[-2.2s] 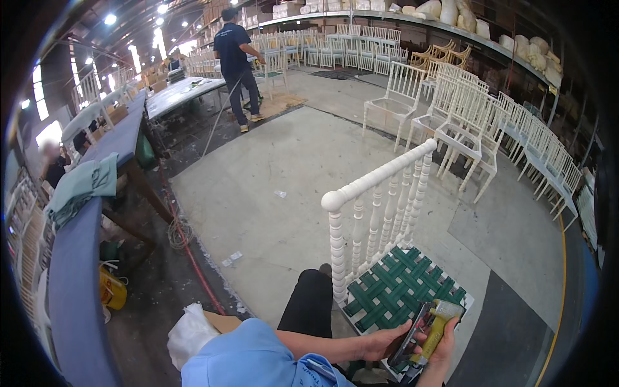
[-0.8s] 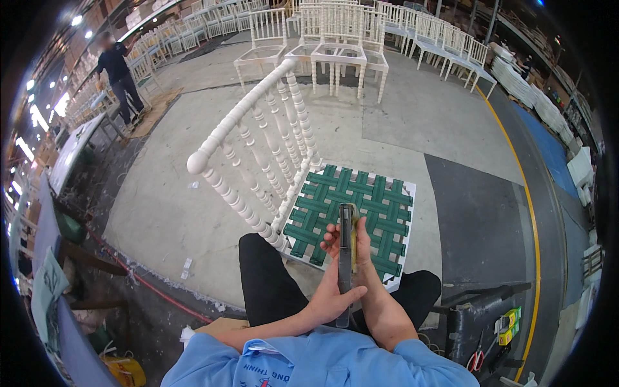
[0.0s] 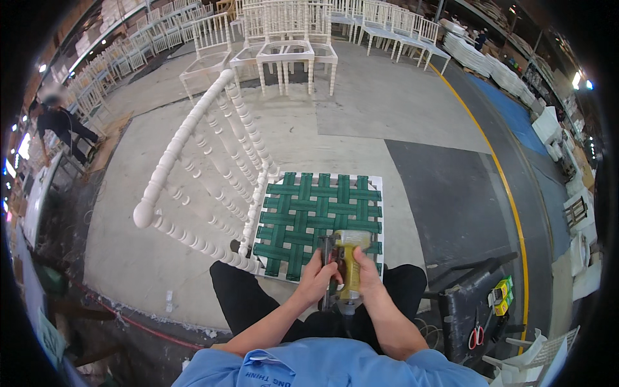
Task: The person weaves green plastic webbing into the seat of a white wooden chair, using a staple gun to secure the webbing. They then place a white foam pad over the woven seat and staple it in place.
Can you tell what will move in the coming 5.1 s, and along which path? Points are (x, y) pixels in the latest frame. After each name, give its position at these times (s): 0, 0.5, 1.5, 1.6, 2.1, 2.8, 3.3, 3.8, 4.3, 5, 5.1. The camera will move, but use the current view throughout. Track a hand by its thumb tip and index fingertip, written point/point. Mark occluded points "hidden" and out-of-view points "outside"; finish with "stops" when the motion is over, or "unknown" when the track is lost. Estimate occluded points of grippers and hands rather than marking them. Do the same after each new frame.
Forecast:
yellow pneumatic staple gun: (346, 264) (367, 192) (355, 182) (354, 181) (424, 223) hidden hidden hidden hidden (470, 308) (470, 308)
long green webbing strap: hidden hidden hidden hidden hidden (333, 292) (332, 276) (338, 273) (338, 282) (338, 294) (337, 295)
left hand: (335, 261)/(337, 254) (344, 221)/(341, 205) (345, 226)/(346, 212) (344, 226)/(346, 213) (337, 224)/(340, 211) (337, 268)/(340, 272) (333, 256)/(329, 264) (341, 255)/(332, 265) (344, 249)/(327, 257) (338, 311)/(337, 313) (333, 309)/(332, 311)
right hand: (359, 246)/(336, 249) (358, 178)/(359, 184) (346, 171)/(350, 176) (345, 170)/(349, 175) (418, 212)/(419, 216) (487, 295)/(491, 293) (479, 319)/(482, 320) (485, 278)/(491, 278) (435, 243)/(438, 232) (336, 268)/(333, 273) (334, 274)/(332, 279)

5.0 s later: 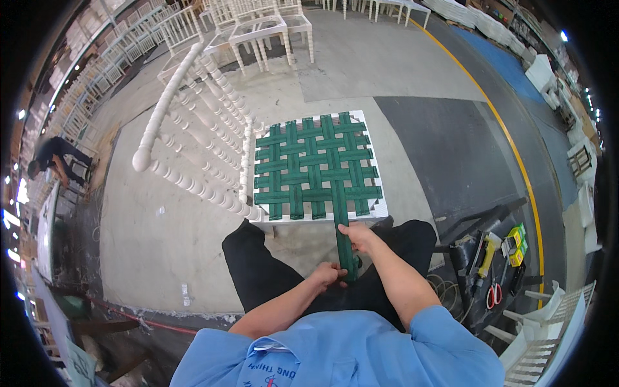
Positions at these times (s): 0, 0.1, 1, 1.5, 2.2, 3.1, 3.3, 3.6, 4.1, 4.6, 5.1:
yellow pneumatic staple gun: (485, 253) (485, 253) (485, 253) (485, 253) (491, 259) (365, 227) (362, 229) (361, 229) (364, 228) (380, 226) (364, 224)
long green webbing strap: (345, 252) (344, 254) (345, 250) (339, 245) (331, 233) (354, 227) (355, 226) (356, 225) (353, 221) (344, 234) (338, 207)
left hand: (348, 270)/(347, 272) (343, 269)/(342, 271) (333, 220)/(345, 218) (345, 223)/(345, 228) (345, 223)/(338, 226) (335, 203)/(345, 205) (336, 202)/(346, 203) (336, 202)/(345, 204) (341, 208)/(350, 213) (344, 244)/(346, 244) (336, 192)/(341, 202)
right hand: (338, 225)/(336, 231) (337, 231)/(337, 237) (347, 247)/(351, 248) (351, 246)/(356, 246) (485, 259)/(491, 261) (351, 216)/(355, 223) (347, 219)/(353, 223) (346, 222)/(349, 225) (351, 218)/(354, 221) (372, 215)/(372, 217) (351, 215)/(355, 220)

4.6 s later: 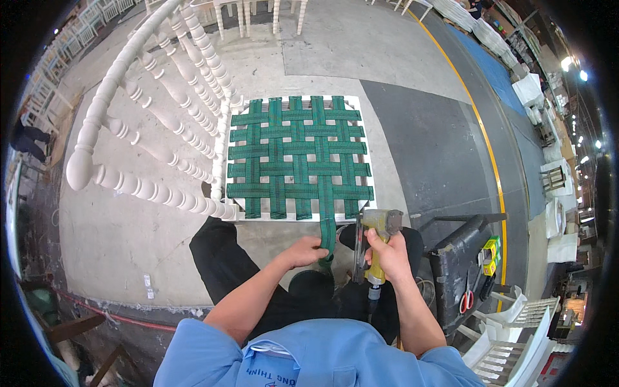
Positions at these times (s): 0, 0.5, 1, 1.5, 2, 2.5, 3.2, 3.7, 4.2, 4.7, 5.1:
yellow pneumatic staple gun: (375, 242) (348, 231) (336, 230) (384, 237) (480, 270) stops
red-handled scissors: (466, 297) (466, 297) (466, 297) (466, 297) (466, 297) (464, 299) (395, 248) (363, 231) (465, 303) (476, 294) hidden
long green webbing strap: (328, 238) (324, 209) (324, 207) (313, 224) (309, 239) (319, 248) (313, 226) (319, 231) (316, 225) (317, 242) (309, 264)
left hand: (327, 249)/(328, 248) (324, 192)/(327, 203) (325, 190)/(330, 202) (326, 202)/(328, 206) (317, 223)/(310, 212) (324, 237)/(325, 239) (316, 203)/(322, 207) (323, 217)/(327, 218) (314, 204)/(318, 205) (312, 222)/(313, 219) (307, 244)/(311, 241)
right hand: (369, 230)/(367, 230) (342, 225)/(345, 229) (336, 227)/(340, 228) (375, 230)/(375, 231) (473, 248)/(465, 250) (461, 298)/(470, 294) (387, 256)/(396, 235) (354, 233)/(354, 217) (457, 301)/(467, 298) (458, 238)/(465, 230) (367, 217)/(366, 208)

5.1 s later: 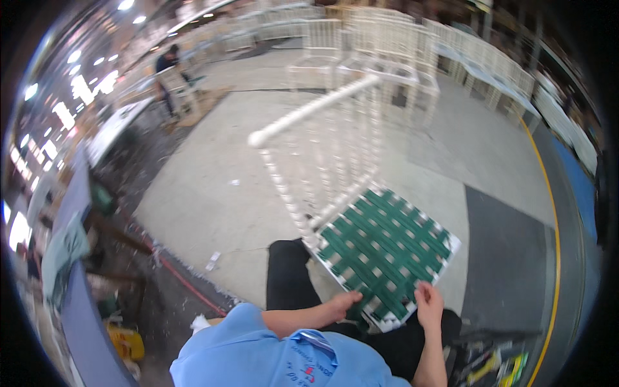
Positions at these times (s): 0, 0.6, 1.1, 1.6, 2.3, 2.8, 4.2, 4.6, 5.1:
white wooden chair with green woven seat: (381, 252) (381, 252) (379, 251) (380, 249) (380, 249) (382, 249) (378, 248) (368, 240) (368, 240)
long green webbing strap: (356, 310) (361, 291) (339, 290) hidden hidden (345, 300) (367, 333) (389, 291) (371, 276)
left hand: (363, 292)/(367, 294) (361, 266)/(366, 265) (340, 266)/(343, 266) (339, 264)/(330, 265) (339, 260)/(332, 260) (346, 285)/(348, 285) (379, 321)/(381, 327) (394, 269)/(399, 273) (370, 241)/(371, 240)
right hand: (417, 291)/(419, 284) (363, 309)/(359, 308) (425, 279)/(432, 274) (431, 284)/(428, 289) (430, 278)/(421, 281) (434, 280)/(420, 277) (425, 275)/(415, 281) (416, 269)/(411, 265) (374, 314)/(372, 317)

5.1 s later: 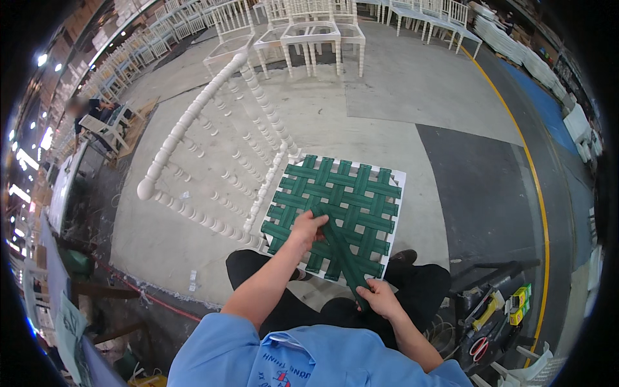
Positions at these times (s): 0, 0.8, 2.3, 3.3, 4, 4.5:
long green webbing strap: (340, 252) (332, 215) (325, 212) (325, 204) (312, 183) (315, 186)
left hand: (328, 216)/(329, 214) (328, 205)/(324, 205) (316, 200)/(317, 197) (318, 203)/(317, 199) (305, 184)/(300, 171) (307, 184)/(303, 172)
right hand: (357, 289)/(356, 293) (346, 209)/(333, 216) (331, 201)/(323, 193) (320, 192)/(318, 188) (306, 167)/(307, 167) (317, 157)/(319, 154)

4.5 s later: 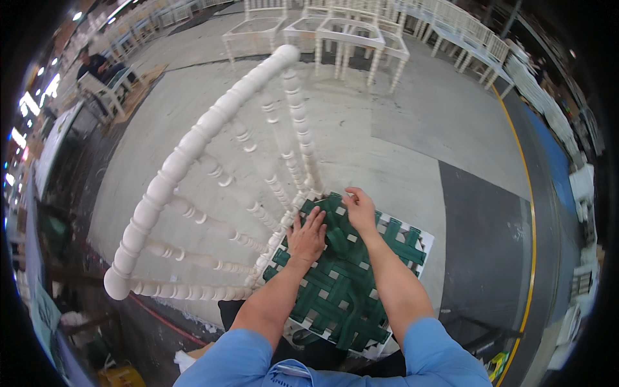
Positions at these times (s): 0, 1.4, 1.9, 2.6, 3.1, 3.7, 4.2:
yellow pneumatic staple gun: hidden (450, 295) (336, 208) (329, 212) (329, 216) (350, 222) (442, 324)
long green webbing strap: (334, 230) (335, 241) (333, 238) (330, 241) (331, 240) (337, 234) (346, 264)
left hand: (324, 226)/(322, 211) (327, 227)/(322, 210) (329, 229)/(326, 211) (326, 231)/(328, 221) (325, 231)/(326, 224) (323, 230)/(325, 224) (340, 249)/(340, 242)
right hand: (344, 198)/(345, 194) (448, 278)/(446, 272) (326, 199)/(332, 200) (321, 202)/(327, 205) (322, 208)/(329, 208) (344, 206)/(351, 209) (430, 286)/(424, 282)

